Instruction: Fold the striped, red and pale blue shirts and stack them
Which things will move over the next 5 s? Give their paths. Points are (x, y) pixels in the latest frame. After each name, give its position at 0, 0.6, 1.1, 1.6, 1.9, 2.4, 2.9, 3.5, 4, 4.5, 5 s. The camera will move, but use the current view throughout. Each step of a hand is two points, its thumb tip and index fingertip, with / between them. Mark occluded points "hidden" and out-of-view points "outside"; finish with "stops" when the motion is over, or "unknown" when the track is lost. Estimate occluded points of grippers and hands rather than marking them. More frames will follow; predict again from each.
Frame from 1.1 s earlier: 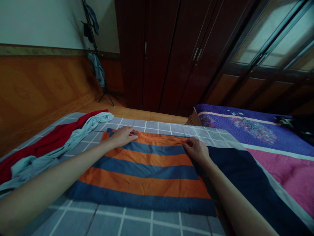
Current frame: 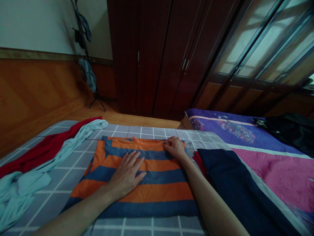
left hand: (144, 173)/(145, 159) (136, 167)/(137, 151) (129, 159)/(127, 145) (129, 159)/(127, 145) unknown
right hand: (165, 143)/(166, 145) (161, 146)/(163, 137) (140, 166)/(141, 149) (139, 167)/(140, 149) (147, 159)/(152, 144) (155, 162)/(162, 147) (171, 194)/(176, 172) (201, 195)/(203, 198) (207, 200)/(208, 204) (174, 189)/(176, 171) (166, 197)/(166, 173)

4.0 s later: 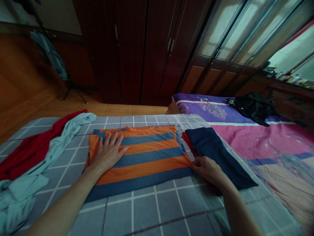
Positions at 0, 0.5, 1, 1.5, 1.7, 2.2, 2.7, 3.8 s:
left hand: (126, 147)/(122, 135) (138, 154)/(137, 140) (149, 176)/(151, 156) (108, 177)/(113, 159) (111, 175)/(115, 158) (97, 171)/(103, 153) (117, 187)/(122, 167) (117, 187)/(120, 165)
right hand: (194, 166)/(195, 169) (169, 163)/(169, 150) (163, 170)/(162, 153) (163, 170)/(162, 153) (163, 170)/(162, 153) (163, 170)/(162, 153) (160, 171)/(159, 155) (128, 141)/(132, 130)

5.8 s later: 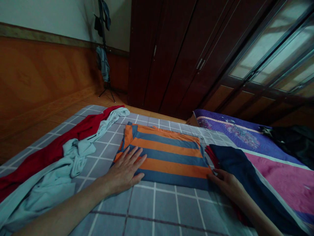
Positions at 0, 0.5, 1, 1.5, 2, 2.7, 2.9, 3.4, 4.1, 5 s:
orange and blue striped shirt: (164, 155) (164, 154) (148, 152) (144, 152) (143, 151) (142, 149) (141, 149) (141, 150) (144, 151) (144, 151)
left hand: (142, 174)/(147, 156) (142, 175)/(147, 155) (125, 136)/(127, 132) (128, 144)/(127, 135) (128, 147)/(129, 135) (127, 150)/(135, 139) (123, 150)/(133, 140) (125, 153)/(132, 151) (139, 160)/(138, 144) (139, 162)/(135, 145)
right hand: (209, 174)/(210, 173) (205, 169)/(202, 166) (163, 137)/(161, 133) (124, 165)/(122, 161) (122, 173)/(119, 174) (133, 122)/(139, 124) (134, 120)/(136, 124) (132, 131)/(126, 130) (129, 135)/(131, 125) (126, 135)/(127, 127)

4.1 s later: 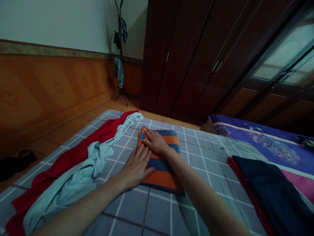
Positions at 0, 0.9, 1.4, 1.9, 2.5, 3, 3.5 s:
left hand: (154, 168)/(152, 151) (153, 169)/(150, 151) (153, 169)/(150, 152) (153, 171)/(149, 151) (155, 175)/(148, 151) stops
right hand: (143, 140)/(145, 131) (141, 141)/(142, 133) (144, 149)/(147, 135) (162, 157)/(166, 141) (168, 194)/(170, 165) (160, 164)/(162, 148) (152, 145)/(153, 135)

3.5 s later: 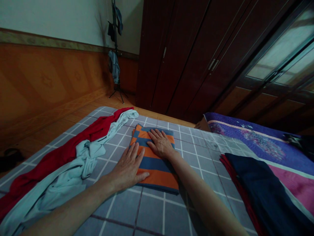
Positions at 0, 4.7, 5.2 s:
orange and blue striped shirt: (154, 158) hidden (278, 208)
left hand: (147, 173)/(144, 150) (151, 186)/(158, 177) unknown

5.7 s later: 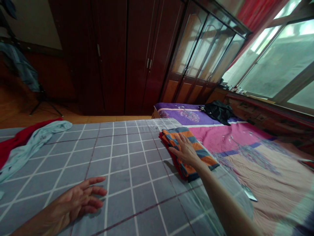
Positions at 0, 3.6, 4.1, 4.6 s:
red shirt: (17, 139) outside (55, 161) (128, 145)
left hand: (87, 193)/(101, 180) (57, 174)/(52, 177) (48, 89)/(32, 94) outside

